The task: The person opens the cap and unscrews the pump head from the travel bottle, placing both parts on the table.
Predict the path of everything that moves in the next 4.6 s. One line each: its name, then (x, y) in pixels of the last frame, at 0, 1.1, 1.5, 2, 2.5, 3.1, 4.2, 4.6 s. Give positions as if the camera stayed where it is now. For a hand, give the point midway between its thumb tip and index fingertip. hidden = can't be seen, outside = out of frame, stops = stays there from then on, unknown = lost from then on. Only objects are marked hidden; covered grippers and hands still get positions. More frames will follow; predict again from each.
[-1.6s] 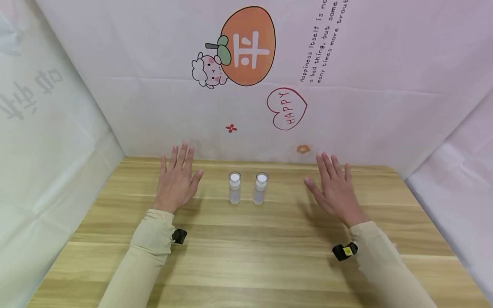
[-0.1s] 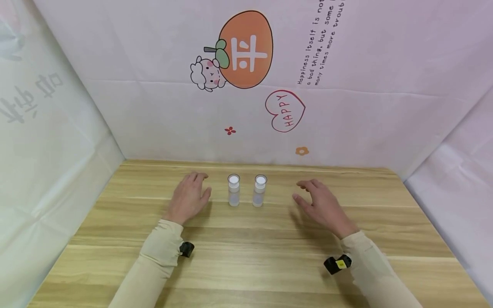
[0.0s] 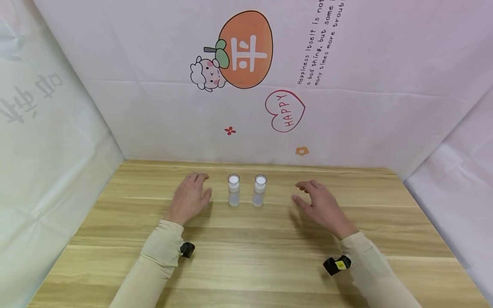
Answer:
clear travel bottle body: (233, 198) (233, 198) (234, 197) (234, 197) (234, 196) (236, 200) (246, 206) (248, 207)
clear plastic cap: (233, 181) (233, 181) (234, 180) (234, 180) (238, 183) (252, 194) (268, 205) (271, 206)
white pump head: (233, 185) (233, 185) (234, 184) (234, 184) (238, 187) (248, 196) (262, 205) (266, 206)
left hand: (214, 183) (237, 194) (241, 194) (241, 193) (243, 193) (247, 201) (256, 207) (259, 208)
right hand: (299, 191) (286, 199) (282, 201) (278, 203) (276, 202) (271, 203) (267, 207) (269, 208)

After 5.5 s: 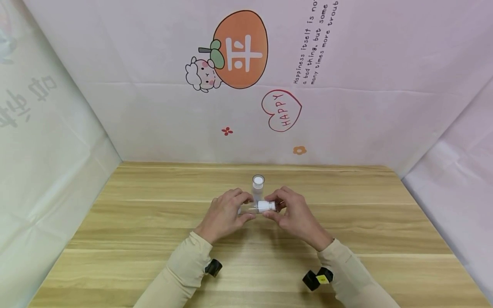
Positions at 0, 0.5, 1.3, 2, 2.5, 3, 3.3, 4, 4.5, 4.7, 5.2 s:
clear plastic cap: (271, 206) (272, 205) (271, 206) (273, 205) (283, 203) (300, 200) (310, 200) (329, 198) (337, 198) (339, 196) (344, 196)
right hand: (269, 208) (270, 208) (270, 207) (270, 207) (282, 204) (297, 201) (307, 198) (326, 195) (336, 194) (338, 193) (343, 194)

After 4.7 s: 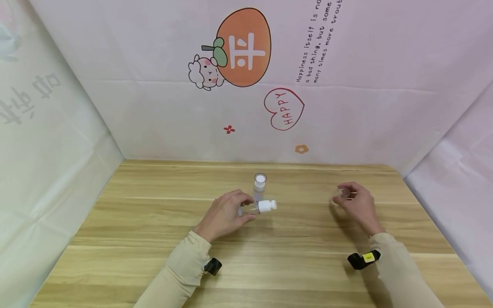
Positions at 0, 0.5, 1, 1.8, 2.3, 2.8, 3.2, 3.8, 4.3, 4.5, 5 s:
right hand: (340, 192) (345, 193) (347, 193) (347, 193) (348, 189) (343, 186) (334, 185) (311, 191) (300, 196) (294, 198) (279, 203)

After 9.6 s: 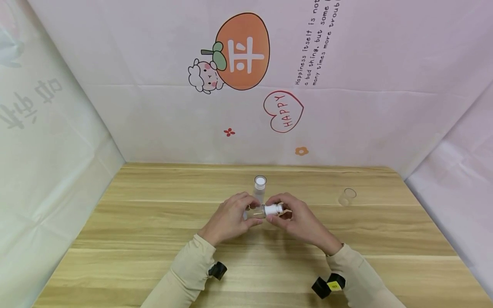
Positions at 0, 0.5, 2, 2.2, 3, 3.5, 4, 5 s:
clear travel bottle body: (254, 212) (255, 213) (255, 214) (256, 214) (256, 214) (256, 214) (250, 213) (241, 208)
white pump head: (273, 210) (275, 210) (275, 211) (275, 211) (276, 211) (278, 210) (283, 207) (277, 203)
left hand: (266, 215) (266, 215) (266, 216) (266, 216) (267, 216) (265, 216) (259, 214) (250, 211)
right hand: (271, 212) (272, 213) (275, 213) (274, 214) (275, 214) (277, 212) (282, 208) (279, 203)

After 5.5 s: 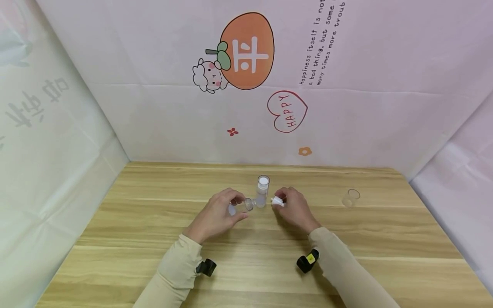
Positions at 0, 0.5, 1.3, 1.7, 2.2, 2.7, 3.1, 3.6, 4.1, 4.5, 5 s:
clear travel bottle body: (242, 206) (235, 204) (225, 200) (213, 195) (196, 191) (185, 190) (179, 189) (176, 189) stops
left hand: (251, 209) (245, 207) (235, 201) (223, 195) (206, 190) (195, 189) (187, 189) (184, 188) stops

